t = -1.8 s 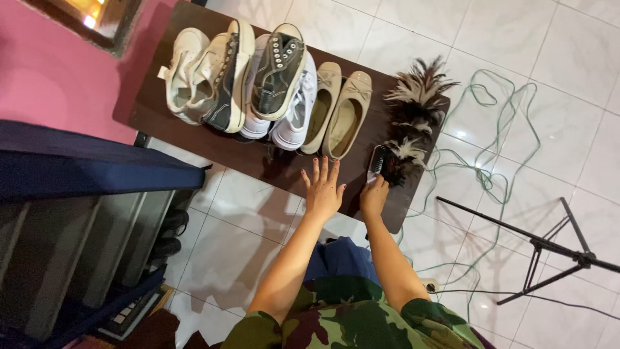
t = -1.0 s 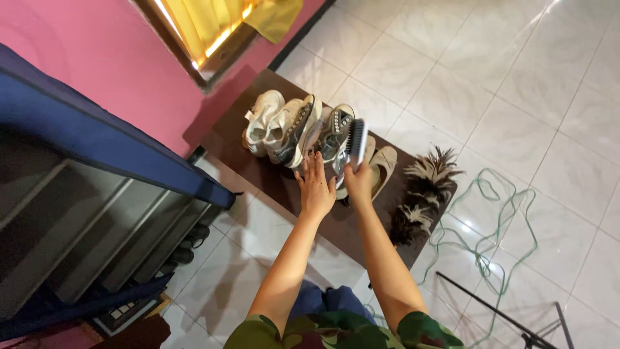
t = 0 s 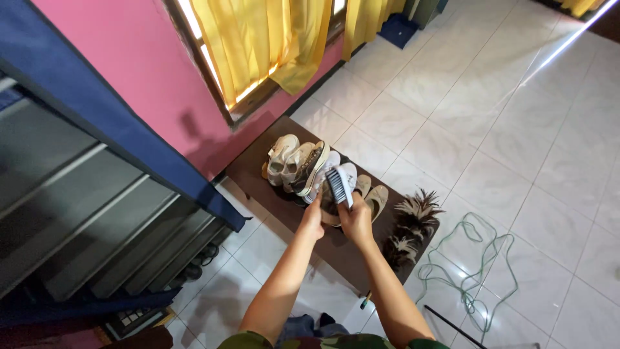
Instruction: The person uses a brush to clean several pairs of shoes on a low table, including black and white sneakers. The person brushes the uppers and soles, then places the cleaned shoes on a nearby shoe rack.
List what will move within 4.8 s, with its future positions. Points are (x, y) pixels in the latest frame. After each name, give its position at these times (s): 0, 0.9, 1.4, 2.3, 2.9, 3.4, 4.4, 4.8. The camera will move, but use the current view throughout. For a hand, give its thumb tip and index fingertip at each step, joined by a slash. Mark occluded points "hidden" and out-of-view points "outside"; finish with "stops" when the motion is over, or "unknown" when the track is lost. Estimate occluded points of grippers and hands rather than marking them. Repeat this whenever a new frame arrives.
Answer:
white shoe brush with black bristles: (340, 188) (325, 250) (307, 233) (336, 207) (335, 220) (315, 241) (320, 256) (304, 284)
black canvas sneaker with white toe cap: (330, 201) (309, 213) (306, 205) (314, 223) (315, 223) (313, 217) (301, 207) (293, 200)
left hand: (320, 189)/(334, 193) (284, 217)/(317, 216) (283, 214)/(310, 219) (292, 230)/(323, 237) (293, 227)/(324, 233) (293, 225)/(322, 231) (278, 208)/(306, 206) (271, 206)/(298, 194)
right hand: (341, 201)/(345, 200) (352, 242)/(327, 228) (342, 223)/(321, 214) (358, 190)/(355, 195) (357, 199)/(354, 207) (336, 215)/(337, 224) (330, 229)/(330, 232) (321, 250)/(327, 249)

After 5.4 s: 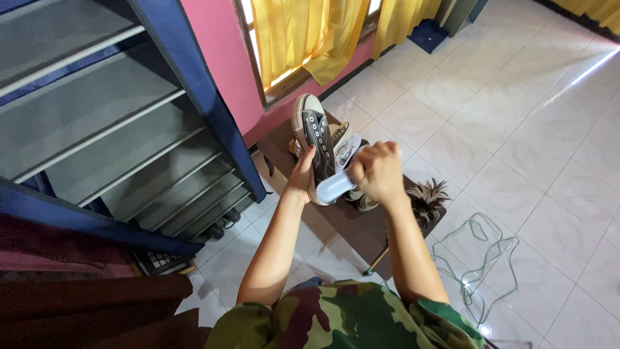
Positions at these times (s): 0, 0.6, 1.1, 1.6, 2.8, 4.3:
white shoe brush with black bristles: (338, 185) (331, 184) (351, 157) (357, 152) (353, 161) (366, 146)
black canvas sneaker with white toe cap: (315, 147) (329, 162) (331, 179) (334, 189) (336, 190) (335, 202)
left hand: (312, 146)/(322, 137) (310, 154)/(332, 153) (312, 160)/(332, 161) (315, 163)/(338, 165) (319, 164)/(338, 170) (342, 187)/(340, 170)
right hand: (355, 163)/(358, 168) (347, 160)/(348, 167) (368, 143)/(366, 152) (378, 140)/(374, 148) (378, 146)/(372, 153) (386, 138)/(383, 147)

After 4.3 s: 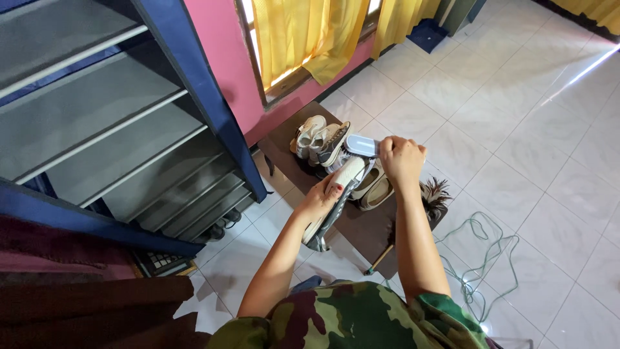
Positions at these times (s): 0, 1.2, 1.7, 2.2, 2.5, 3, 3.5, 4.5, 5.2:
white shoe brush with black bristles: (365, 147) (341, 163) (325, 190) (329, 195) (328, 212) (342, 195) (331, 206) (338, 200) (336, 194)
black canvas sneaker with white toe cap: (334, 203) (308, 189) (306, 181) (304, 181) (301, 178) (296, 174) (295, 175) (318, 181) (320, 186)
left hand: (341, 188)/(340, 171) (287, 157)/(324, 156) (284, 158)/(310, 150) (280, 162)/(316, 154) (280, 160)/(311, 151) (262, 168)/(290, 149) (265, 162)/(285, 150) (306, 164)/(309, 158) (307, 167)/(319, 166)
right hand: (386, 139)/(382, 148) (357, 150)/(351, 156) (339, 171)/(336, 177) (336, 175)/(336, 183) (334, 186)/(336, 193) (354, 172)/(353, 179) (349, 180)/(350, 183) (352, 186)/(355, 193) (354, 175)/(354, 183)

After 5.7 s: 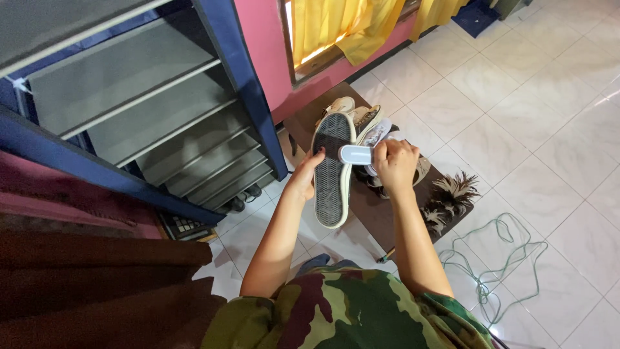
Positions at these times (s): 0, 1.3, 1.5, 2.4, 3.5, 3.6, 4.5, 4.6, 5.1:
white shoe brush with black bristles: (360, 155) (336, 190) (324, 201) (337, 175) (365, 139) (347, 149) (353, 150) (351, 151) (359, 145)
black canvas sneaker with white toe cap: (333, 171) (318, 163) (324, 164) (332, 176) (334, 188) (335, 188) (340, 182) stops
left hand: (323, 151)/(328, 146) (296, 141)/(310, 137) (301, 142)/(314, 139) (316, 152)/(323, 156) (318, 158)/(335, 159) (323, 157)/(337, 157) (317, 154)/(332, 151) (312, 153)/(341, 157) (322, 153)/(350, 155)
right hand: (379, 143)/(375, 151) (349, 173)/(354, 179) (338, 179)/(343, 185) (357, 156)/(357, 166) (386, 129)/(380, 143) (371, 137)/(368, 148) (369, 139)/(364, 150) (368, 140)/(363, 151) (379, 138)/(373, 148)

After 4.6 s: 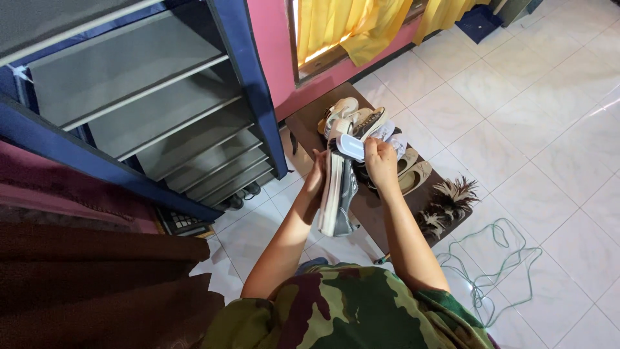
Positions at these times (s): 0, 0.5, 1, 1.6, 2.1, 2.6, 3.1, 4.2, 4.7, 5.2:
white shoe brush with black bristles: (354, 148) (362, 142) (328, 172) (321, 181) (337, 150) (259, 190) (174, 197) (55, 61) (32, 44) (19, 49)
black canvas sneaker with white toe cap: (338, 181) (337, 177) (321, 164) (316, 166) (310, 173) (208, 177) (66, 156) outside outside outside
left hand: (314, 148)/(344, 154) (324, 148)/(353, 151) (300, 150)/(324, 150) (292, 153)/(315, 156) (287, 157)/(311, 161) (204, 176)/(217, 162) (88, 199)/(79, 153) (37, 78)/(3, 60) (11, 59)/outside (14, 64)/(18, 65)
right hand: (371, 137)/(365, 148) (382, 136)/(376, 146) (347, 156)/(347, 165) (340, 159)/(341, 167) (348, 140)/(349, 155) (245, 213)/(245, 182) (147, 217)/(141, 166) (40, 75)/(48, 46) (31, 52)/(31, 31) (26, 55)/(17, 32)

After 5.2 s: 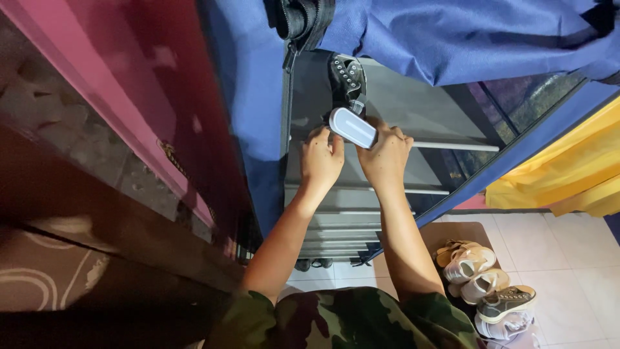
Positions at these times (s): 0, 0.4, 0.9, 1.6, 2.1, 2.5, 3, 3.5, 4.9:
white shoe brush with black bristles: (356, 129) (351, 133) (410, 182) (531, 292) (517, 303) (506, 293) (506, 297) (583, 310) outside
black canvas sneaker with white toe cap: (506, 302) (506, 302) (506, 302) (506, 302) (506, 302) (506, 302) (525, 301) (520, 311) (522, 278)
left hand: (339, 134)/(335, 132) (339, 138)/(336, 134) (370, 170)/(367, 141) (513, 284)/(520, 265) (513, 309)/(509, 295) (496, 303)/(492, 290) (488, 305)/(484, 291) (517, 283)/(534, 314) (530, 270)/(564, 282)
right hand: (357, 135)/(365, 118) (357, 139)/(366, 119) (419, 187)/(426, 181) (526, 306)/(543, 300) (521, 321)/(531, 319) (511, 308)/(516, 298) (512, 313)/(516, 307) (578, 320)/(579, 311) outside

